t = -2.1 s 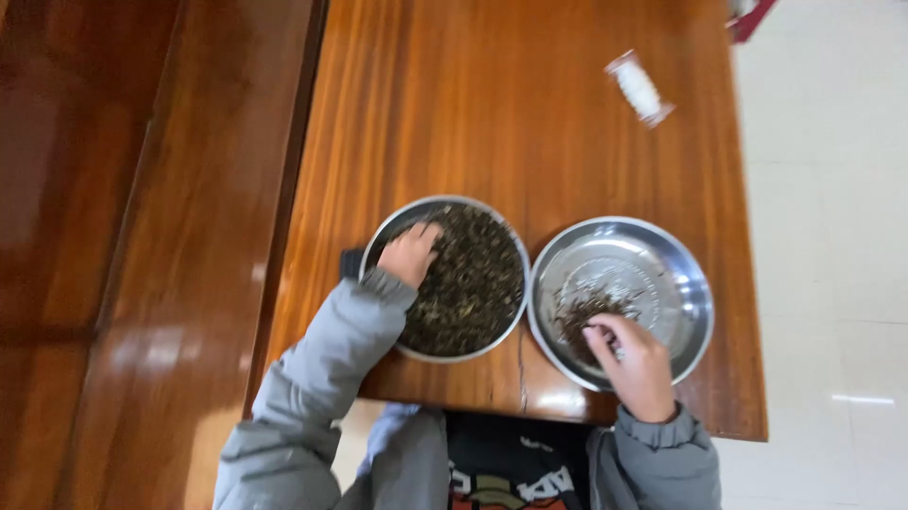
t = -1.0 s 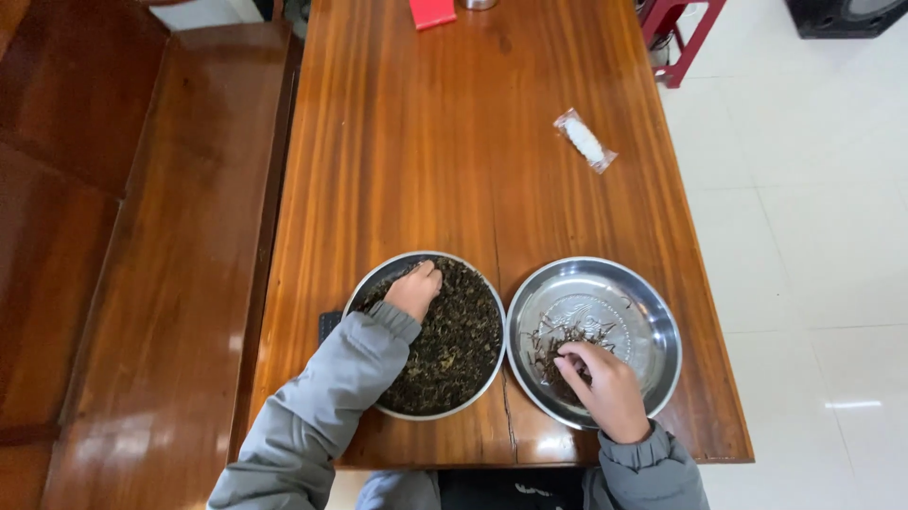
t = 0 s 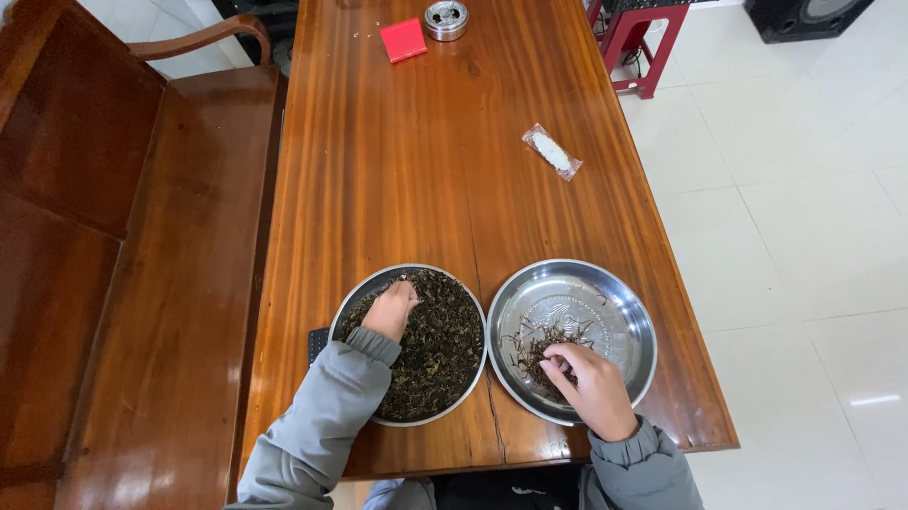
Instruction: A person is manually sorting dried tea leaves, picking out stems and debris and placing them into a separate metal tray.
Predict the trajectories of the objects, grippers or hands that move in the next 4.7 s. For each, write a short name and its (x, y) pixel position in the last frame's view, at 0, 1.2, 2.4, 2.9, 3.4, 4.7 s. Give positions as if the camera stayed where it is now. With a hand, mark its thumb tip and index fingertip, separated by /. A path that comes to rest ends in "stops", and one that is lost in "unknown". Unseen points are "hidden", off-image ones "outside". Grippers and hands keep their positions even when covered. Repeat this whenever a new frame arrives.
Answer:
thin dried tea stem: (416, 299) (502, 367) hidden hidden hidden hidden
left hand: (418, 298)/(411, 304) (493, 372)/(501, 365) (361, 328)/(352, 332) (383, 335)/(374, 328) (378, 330)/(367, 328) (475, 363)/(478, 366)
right hand: (544, 365)/(546, 356) (496, 375)/(503, 371) (548, 349)/(551, 344) (542, 353)/(546, 347) (542, 352)/(544, 348) (485, 369)/(485, 361)

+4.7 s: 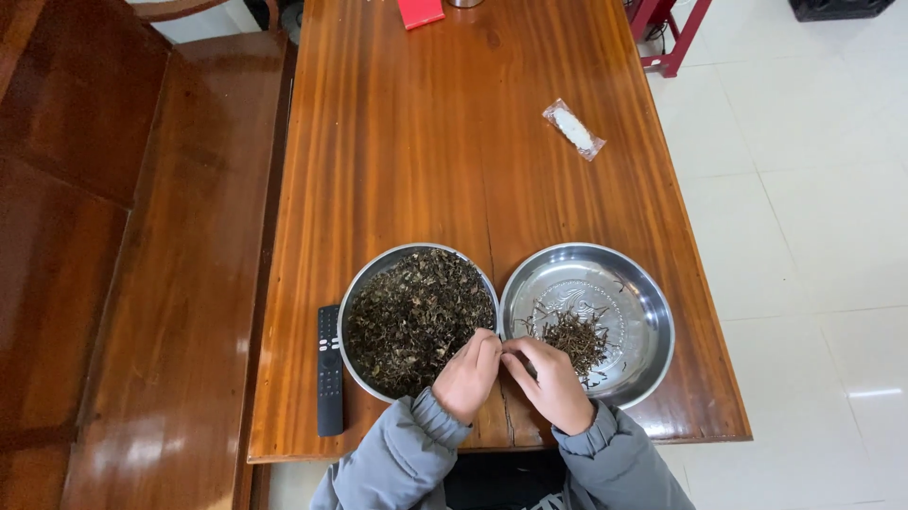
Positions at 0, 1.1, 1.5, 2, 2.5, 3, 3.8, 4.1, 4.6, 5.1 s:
thin dried tea stem: (502, 348) (497, 360) (547, 341) hidden hidden hidden hidden hidden hidden hidden
left hand: (491, 351)/(494, 354) (481, 365)/(494, 360) (439, 355)/(465, 340) (429, 346)/(412, 299) (414, 347)/(420, 314) (406, 311)/(421, 295) (432, 298)/(420, 297) (406, 290)/(400, 284) (406, 292)/(402, 292) (412, 289)/(410, 291)
right hand: (503, 359)/(502, 350) (496, 368)/(499, 365) (546, 355)/(549, 343) (567, 348)/(574, 336) (557, 348)/(562, 340) (554, 351)/(558, 342) (550, 353)/(554, 350) stops

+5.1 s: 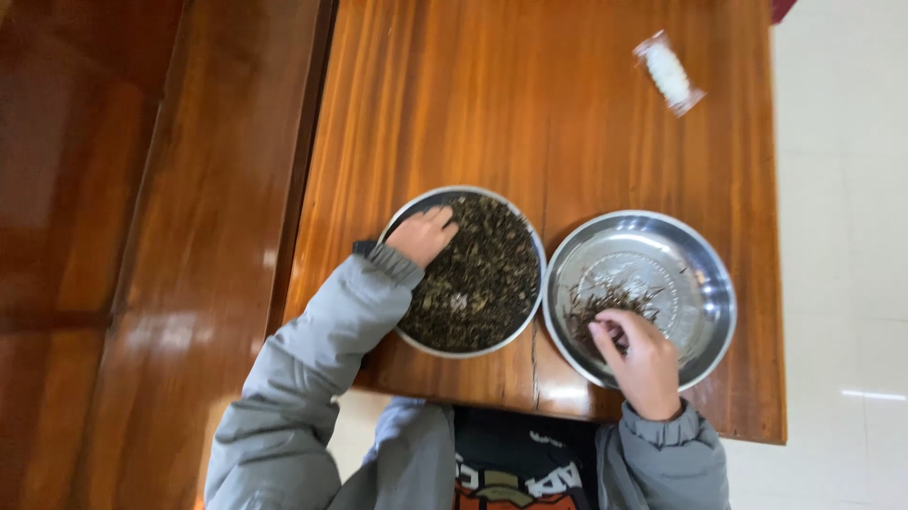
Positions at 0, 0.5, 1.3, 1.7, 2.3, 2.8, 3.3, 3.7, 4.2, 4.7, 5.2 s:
thin dried tea stem: hidden hidden (557, 319) (590, 313) hidden hidden hidden hidden hidden hidden hidden
left hand: (451, 229)/(448, 230) (437, 234)/(447, 232) (543, 315)/(545, 323) (488, 308)/(462, 288) (461, 298)/(432, 245) (455, 278)/(442, 240) (452, 265)/(444, 246) (456, 262)/(457, 251) (456, 262)/(457, 259) (453, 272)/(450, 274) (459, 278)/(448, 281)
right hand: (595, 327)/(600, 322) (595, 330)/(599, 321) (557, 329)/(565, 328) (588, 322)/(594, 314) (610, 320)/(618, 310) (603, 314)/(609, 313) (598, 313)/(604, 312) (597, 314)/(603, 312) (597, 318)/(602, 314) (588, 325)/(593, 317) (582, 325)/(588, 316)

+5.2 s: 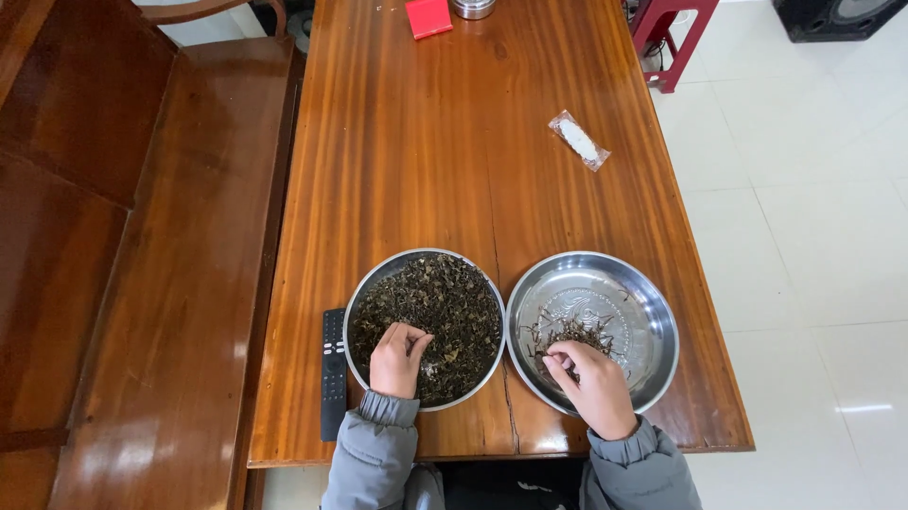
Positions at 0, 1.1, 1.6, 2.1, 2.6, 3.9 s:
thin dried tea stem: (431, 334) (460, 346) (504, 367) (563, 345) hidden hidden
left hand: (430, 337)/(420, 341) (455, 345)/(452, 342) (501, 369)/(493, 368) (437, 334)/(434, 317) (428, 338)/(431, 328) (417, 337)/(427, 318)
right hand: (547, 363)/(552, 354) (534, 366)/(536, 359) (507, 368)/(511, 366) (564, 350)/(567, 351) (564, 353)/(572, 351) (558, 356)/(563, 351)

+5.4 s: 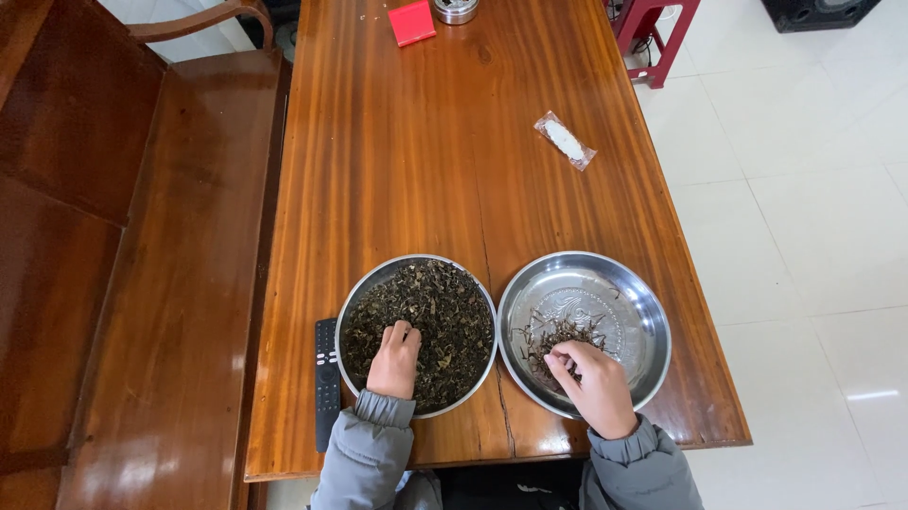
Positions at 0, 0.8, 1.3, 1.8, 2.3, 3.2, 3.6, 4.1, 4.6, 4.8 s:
thin dried tea stem: hidden hidden (427, 331) (461, 347) (495, 365) hidden hidden hidden hidden hidden
left hand: (407, 346)/(414, 345) (414, 337)/(408, 337) (417, 341)/(425, 327) (457, 353)/(458, 345) (487, 367)/(493, 364) (376, 317)/(379, 317) (406, 302)/(399, 295) (385, 309)/(404, 296) (405, 309)/(398, 291) (386, 307)/(398, 298)
right hand: (548, 361)/(554, 354) (547, 362)/(552, 356) (537, 364)/(542, 358) (513, 370)/(516, 364) (497, 372)/(499, 364) (561, 346)/(563, 332) (550, 355)/(552, 346) (546, 360)/(547, 345) stops

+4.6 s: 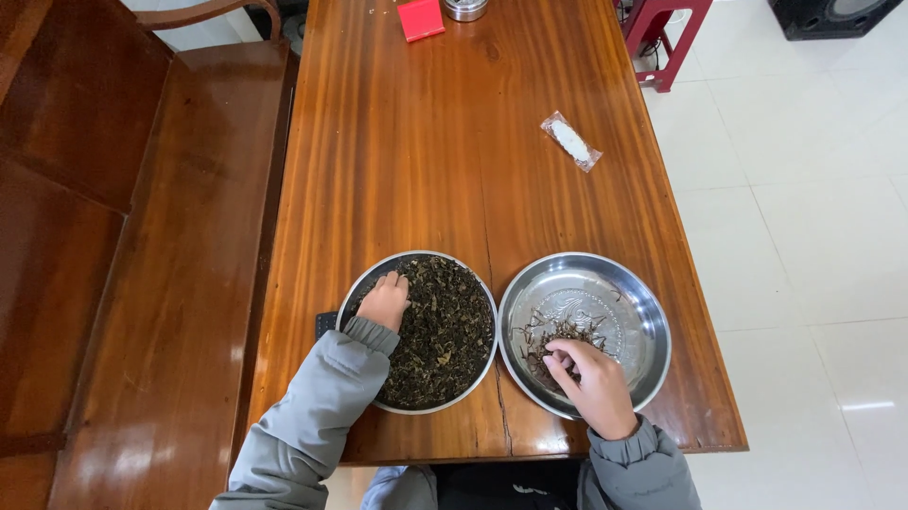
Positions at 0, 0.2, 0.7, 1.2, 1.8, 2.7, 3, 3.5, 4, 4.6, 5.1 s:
thin dried tea stem: hidden hidden (406, 299) (405, 286) (428, 313) (507, 366) (512, 370) (574, 344) hidden hidden hidden
left hand: (407, 305)/(400, 287) (388, 303)/(400, 294) (401, 298)/(401, 303) (396, 288)/(406, 282) (427, 320)/(429, 309) (492, 374)/(506, 367) (494, 373)/(509, 364) (419, 304)/(413, 300) (419, 303)/(420, 300) (414, 305)/(422, 294) (395, 308)/(418, 299)
right hand: (548, 362)/(549, 347) (545, 363)/(546, 348) (543, 362)/(544, 349) (542, 362)/(543, 349) (536, 365)/(537, 351) (505, 372)/(509, 370) (512, 378)/(514, 371) (573, 346)/(581, 343) (560, 353)/(567, 343) (556, 357)/(562, 348) (553, 357)/(557, 348)

